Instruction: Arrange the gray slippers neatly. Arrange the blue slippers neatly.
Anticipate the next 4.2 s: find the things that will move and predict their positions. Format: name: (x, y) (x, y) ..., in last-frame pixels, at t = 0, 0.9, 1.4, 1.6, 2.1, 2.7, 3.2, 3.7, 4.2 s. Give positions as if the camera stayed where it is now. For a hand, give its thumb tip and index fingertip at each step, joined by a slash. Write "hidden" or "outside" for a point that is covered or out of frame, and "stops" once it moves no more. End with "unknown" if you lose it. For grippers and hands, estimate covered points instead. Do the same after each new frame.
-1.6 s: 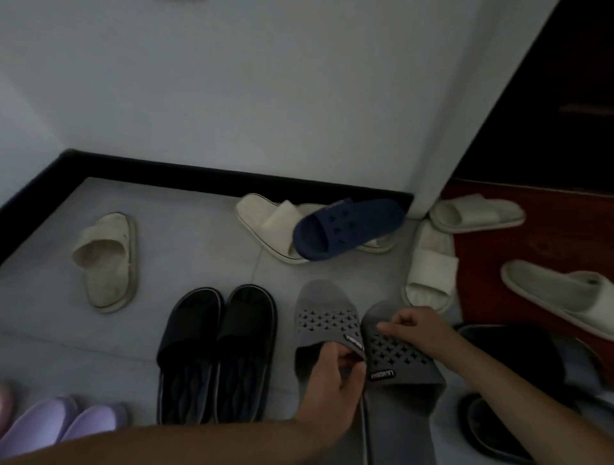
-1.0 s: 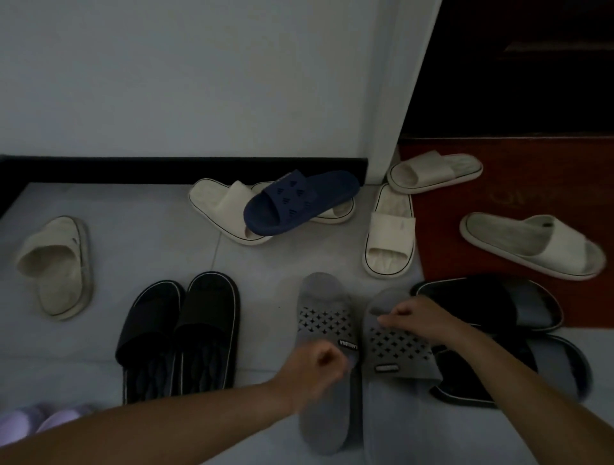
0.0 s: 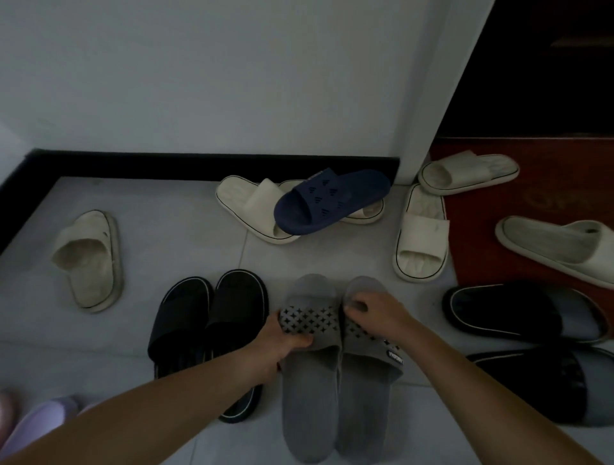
gray perforated slipper: (367, 364) (394, 346) (394, 346) (394, 346) (394, 346) (394, 346) (394, 346) hidden hidden
gray perforated slipper: (311, 362) (330, 340) (330, 340) (330, 340) (330, 340) (330, 340) (330, 340) hidden hidden
blue slipper: (331, 201) (330, 201) (338, 215) (344, 225) (329, 244) (378, 246) (491, 262) outside outside
left hand: (314, 343)/(298, 317) (315, 276)/(287, 255) (300, 272)/(272, 254) (308, 270)/(280, 251) (305, 263)/(287, 251) (367, 280)/(358, 255) (485, 287)/(457, 260) outside outside
right hand: (345, 305)/(356, 316) (334, 217)/(354, 192) (332, 211)/(345, 215) (340, 224)/(352, 226) (324, 241)/(336, 242) (389, 242)/(404, 236) (529, 269)/(528, 265) outside outside

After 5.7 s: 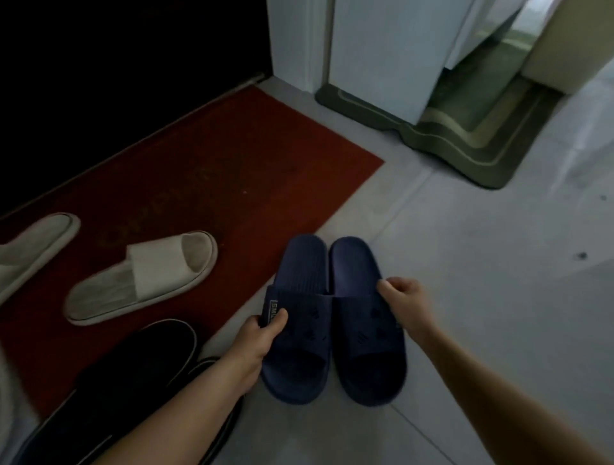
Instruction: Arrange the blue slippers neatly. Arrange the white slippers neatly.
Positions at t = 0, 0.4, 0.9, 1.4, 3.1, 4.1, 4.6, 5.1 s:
blue slipper: (297, 318) (301, 320) (304, 269) (298, 246) stops
blue slipper: (366, 321) (366, 329) (360, 292) (345, 269) stops
worn off-white slipper: (142, 278) (142, 278) (142, 278) (152, 272) hidden hidden hidden outside
left hand: (287, 310)/(292, 317) (289, 313)/(275, 317) (258, 301)/(239, 289) (128, 286)/(130, 282) unknown
right hand: (378, 284)/(385, 299) (340, 287)/(348, 292) (309, 266)/(333, 272) (186, 266)/(196, 249) unknown

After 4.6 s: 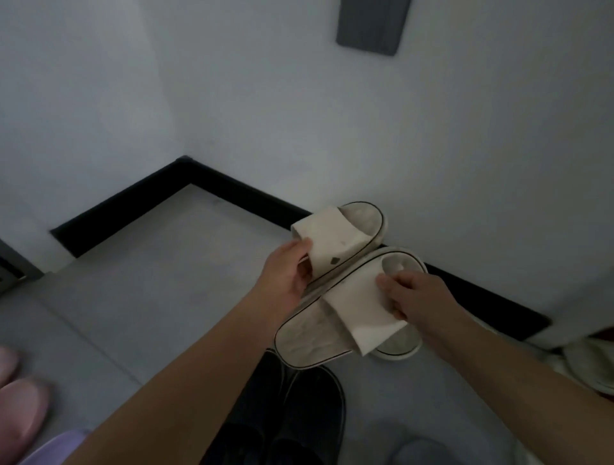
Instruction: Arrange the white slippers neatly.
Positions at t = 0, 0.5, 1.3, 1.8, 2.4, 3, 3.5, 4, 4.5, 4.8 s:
worn off-white slipper: (350, 312) outside hidden hidden hidden hidden hidden hidden hidden hidden
worn off-white slipper: (331, 244) outside hidden outside outside hidden hidden hidden hidden hidden
left hand: (312, 242)/(316, 240) outside unknown
right hand: (376, 274)/(385, 299) outside unknown

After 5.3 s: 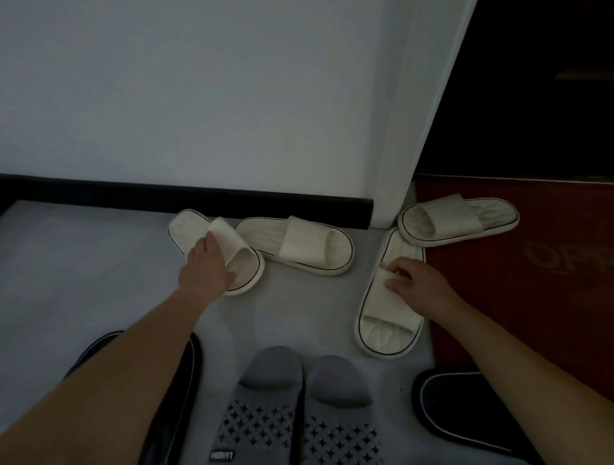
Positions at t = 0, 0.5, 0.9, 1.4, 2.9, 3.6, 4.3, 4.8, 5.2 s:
white slipper with black trim: (217, 251) (223, 278) (272, 308) (284, 317) (252, 317) (252, 317) (252, 317) (252, 319) (277, 283)
white slipper with black trim: (296, 244) (296, 244) (296, 244) (296, 244) (296, 244) (291, 256) (306, 292) (305, 294) (253, 227)
white slipper with black trim: (391, 295) (401, 328) (371, 322) (356, 322) (401, 321) (404, 319) (396, 327) stops
left hand: (236, 275)/(205, 233) (222, 254)/(220, 261) (275, 296)/(285, 284) (295, 303)/(303, 296) (282, 275)/(274, 258) (282, 249)/(278, 249) (291, 279)/(291, 276) (291, 288)/(281, 287) (270, 231)/(267, 238)
right hand: (385, 281)/(385, 273) (374, 282)/(379, 293) (343, 302)/(348, 300) (328, 320)/(337, 309) (374, 304)/(379, 296) (367, 305)/(372, 300) (350, 300)/(350, 283) (294, 282)/(282, 258) (340, 255)/(351, 232)

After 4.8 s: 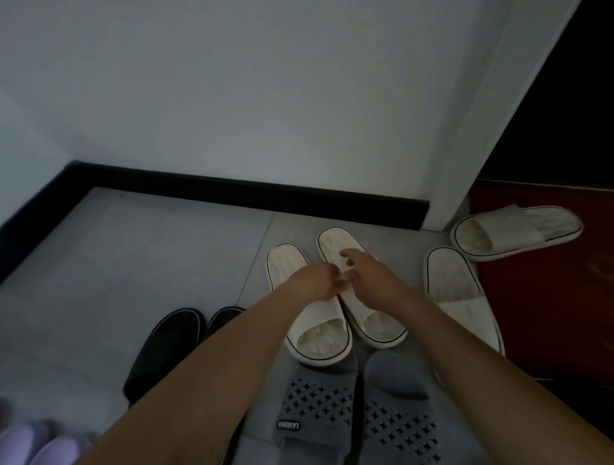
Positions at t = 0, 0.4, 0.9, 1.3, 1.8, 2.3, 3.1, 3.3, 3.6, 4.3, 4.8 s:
white slipper with black trim: (309, 307) (342, 274) (400, 348) (411, 356) (414, 341) (420, 286) (332, 272) (326, 280) (327, 271) (339, 268) (339, 268)
white slipper with black trim: (361, 288) (321, 220) (326, 324) (332, 354) (331, 340) (335, 272) (266, 278) (264, 290) (270, 275) (282, 273) (282, 273)
white slipper with black trim: (464, 305) (464, 305) (464, 305) (464, 305) (464, 305) (464, 305) (464, 305) (464, 305) (464, 305) (455, 319) (475, 293)
left hand: (347, 281)/(335, 280) (335, 225)/(331, 232) (371, 301)/(379, 298) (316, 289)/(299, 284) (315, 336)/(309, 317) (315, 273)/(296, 240) (246, 274)/(237, 255) (242, 284)/(246, 275) (254, 269)/(254, 269) (407, 298)/(394, 273) (459, 303)/(434, 287)
right hand: (351, 275)/(339, 252) (402, 251)/(412, 230) (418, 260)/(423, 258) (407, 285)/(431, 278) (431, 329)/(442, 321) (443, 286)/(450, 279) (351, 271)/(356, 273) (347, 277)/(348, 284) (348, 271)/(347, 286) (450, 313)/(456, 284) (473, 269)/(470, 268)

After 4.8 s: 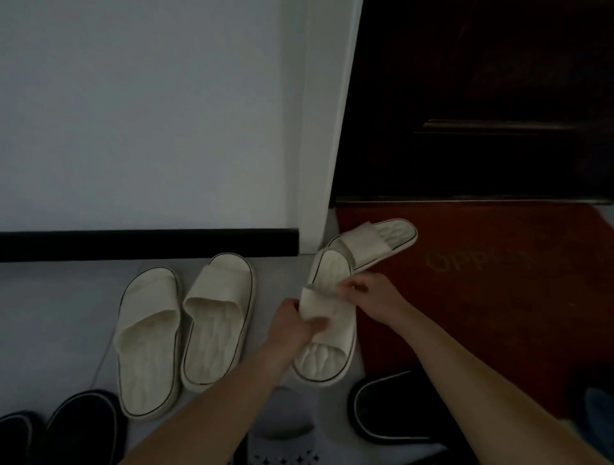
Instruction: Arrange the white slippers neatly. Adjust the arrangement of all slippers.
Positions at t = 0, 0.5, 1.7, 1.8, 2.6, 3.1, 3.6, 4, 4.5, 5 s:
white slipper with black trim: (326, 316) (333, 346) (313, 327) (272, 357) hidden hidden hidden hidden hidden hidden
white slipper with black trim: (372, 244) (373, 261) (327, 267) (294, 287) outside outside outside hidden hidden hidden
left hand: (331, 322)/(312, 310) (319, 353)/(312, 323) (280, 259)/(274, 248) (251, 270)/(248, 259) outside outside outside unknown
right hand: (336, 288)/(336, 287) (363, 259)/(373, 256) (319, 296)/(317, 291) (283, 319)/(288, 318) outside outside outside unknown

